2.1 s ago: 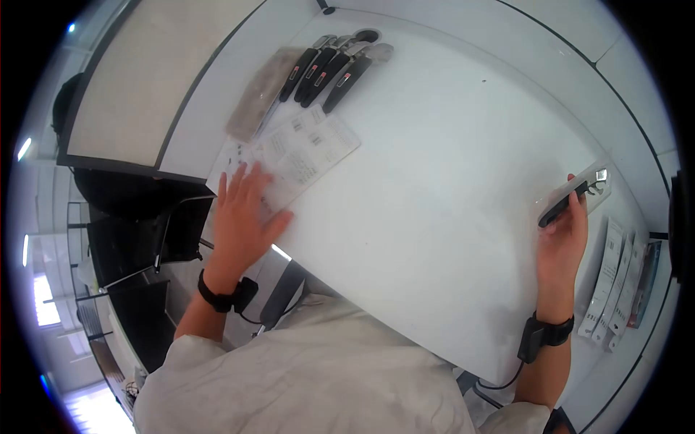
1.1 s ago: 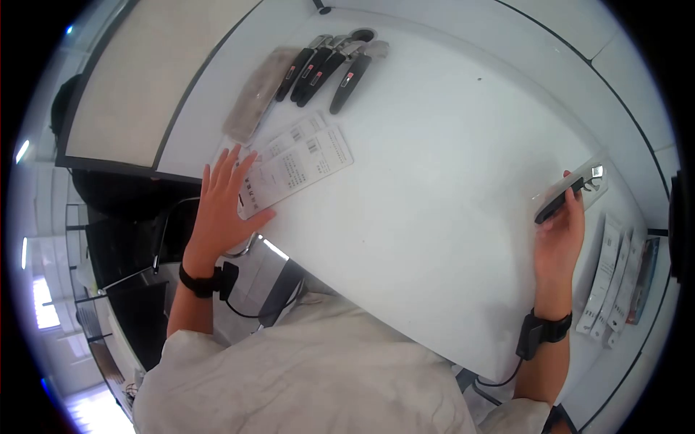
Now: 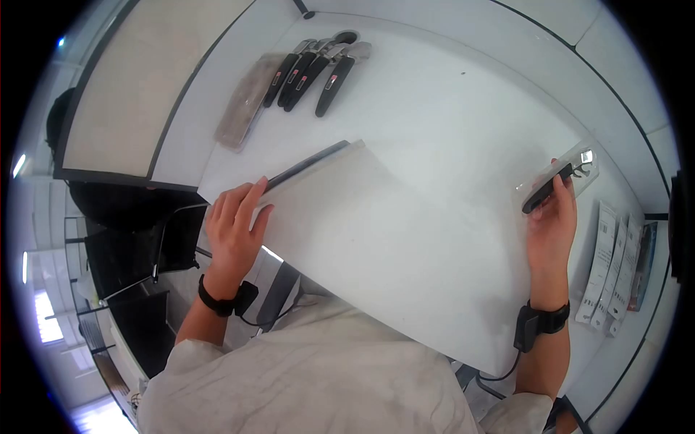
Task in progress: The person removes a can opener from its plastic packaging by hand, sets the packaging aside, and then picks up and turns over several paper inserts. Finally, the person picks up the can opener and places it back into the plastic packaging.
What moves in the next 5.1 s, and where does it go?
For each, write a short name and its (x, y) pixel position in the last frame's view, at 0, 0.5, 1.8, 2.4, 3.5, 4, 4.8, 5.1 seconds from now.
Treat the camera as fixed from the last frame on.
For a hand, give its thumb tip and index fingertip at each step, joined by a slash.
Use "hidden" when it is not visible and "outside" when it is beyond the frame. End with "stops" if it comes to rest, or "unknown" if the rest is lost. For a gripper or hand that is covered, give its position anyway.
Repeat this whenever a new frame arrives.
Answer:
stack of printed paper inserts: (295, 170) (310, 194) stops
left hand: (260, 203)/(261, 181) (266, 217)/(268, 181) (245, 117)/(243, 93) (253, 118)/(246, 101) (244, 122)/(240, 124) (249, 130)/(241, 121) (234, 131)/(235, 128) (228, 128)/(225, 125)

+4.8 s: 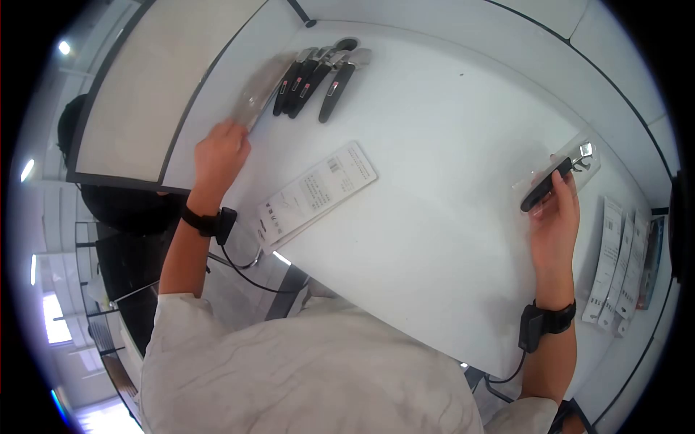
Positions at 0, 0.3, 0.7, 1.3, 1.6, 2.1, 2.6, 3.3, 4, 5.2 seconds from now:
pair of printed paper inserts: (264, 95) (261, 87) (253, 96) (360, 196) (396, 220) (417, 227) (417, 236) (342, 189) (339, 154) (317, 137)
left hand: (242, 138)/(242, 135) (235, 135)/(233, 132) (216, 135)/(212, 130) (300, 273)/(303, 272) (349, 300)/(352, 288) (391, 282)/(411, 216) (394, 279)/(411, 205) (351, 321)/(372, 311) (301, 198)/(293, 151) (282, 183)/(278, 140)

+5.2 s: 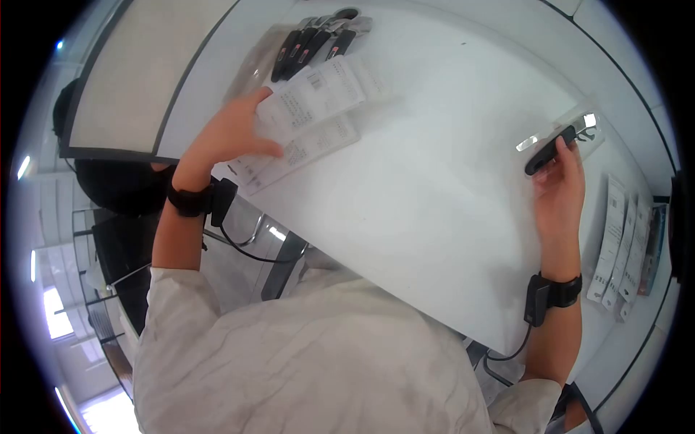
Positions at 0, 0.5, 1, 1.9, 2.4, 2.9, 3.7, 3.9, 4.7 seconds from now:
black-handled can opener: (557, 145) (557, 146) (556, 144) (523, 146) (517, 147) stops
clear plastic blister packaging: (558, 138) (558, 137) (558, 138) (525, 145) (515, 142) stops
stack of printed paper inserts: (301, 150) (301, 150) (301, 150) (334, 94) (240, 77) (280, 67) (273, 70) (281, 82) (287, 156)
pair of printed paper inserts: (315, 98) (330, 142) (321, 115) (342, 87) (252, 74) (298, 58) (278, 66) (283, 78) (287, 156)
left hand: (278, 146)/(274, 103) (281, 154)/(295, 144) (269, 142)/(273, 115) (282, 124)/(288, 106) (307, 103)/(308, 52) (304, 72)/(310, 38) (312, 103)/(310, 36) (319, 113)/(308, 47) (287, 175)/(301, 132)
right hand: (560, 139)/(552, 126) (561, 141)/(553, 125) (561, 140)/(551, 124) (520, 145)/(537, 125) (512, 151)/(531, 123) stops

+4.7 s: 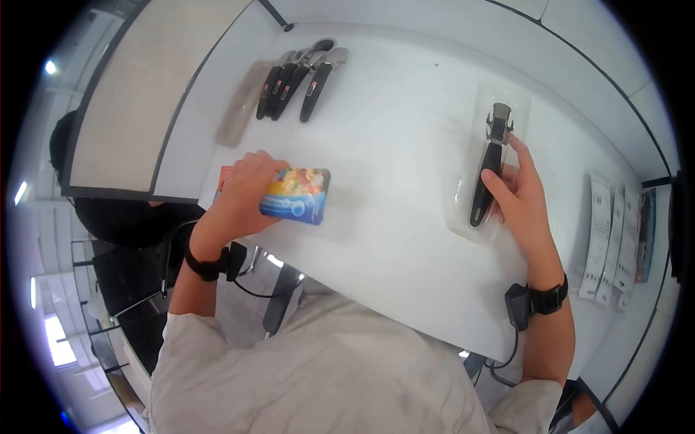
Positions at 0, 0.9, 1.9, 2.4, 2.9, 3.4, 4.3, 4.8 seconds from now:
black-handled can opener: (491, 165) (491, 165) (471, 182) (446, 199) (407, 148) (367, 104) (356, 79) (356, 79)
clear plastic blister packaging: (489, 163) (488, 164) (476, 163) (530, 155) (521, 156) (517, 155) stops
stack of printed paper inserts: (277, 193) (255, 175) (265, 163) stops
pair of printed paper inserts: (277, 193) (255, 175) (265, 163) stops
left hand: (279, 210)/(288, 170) (279, 188)/(254, 148) (439, 107)/(475, 119) (474, 173)/(483, 132) (415, 135)/(424, 96) (357, 133)/(350, 101) (324, 127)/(308, 89) (302, 114)/(284, 85)
right hand: (486, 173)/(501, 140) (486, 174)/(501, 138) (481, 181)/(491, 139) (542, 154)/(530, 134) (541, 150)/(527, 134) (536, 148)/(524, 135) stops

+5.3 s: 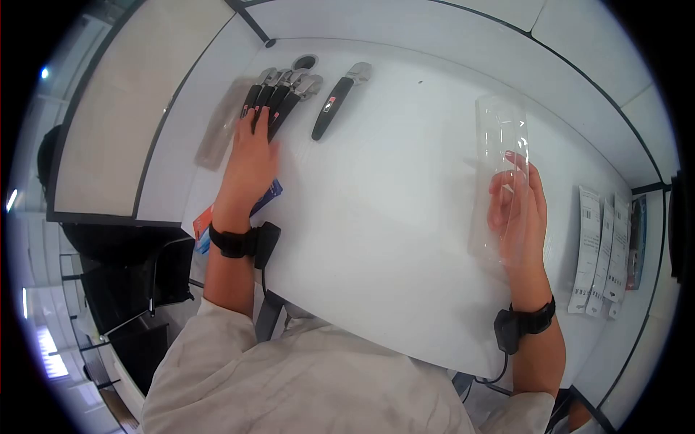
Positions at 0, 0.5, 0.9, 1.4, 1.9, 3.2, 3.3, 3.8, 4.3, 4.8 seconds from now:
black-handled can opener: (338, 98) (338, 98) (338, 98) (338, 98) (338, 98) (338, 98) (338, 98) (338, 98) (338, 93) (304, 109)
left hand: (273, 141)/(264, 110) (261, 147)/(238, 110) (252, 154)/(244, 118) (243, 141)/(239, 119) (242, 144)/(239, 118) (253, 147)/(241, 116) (257, 152)/(243, 115) (269, 140)/(244, 112) (337, 141)/(338, 112) (292, 171)/(290, 141)

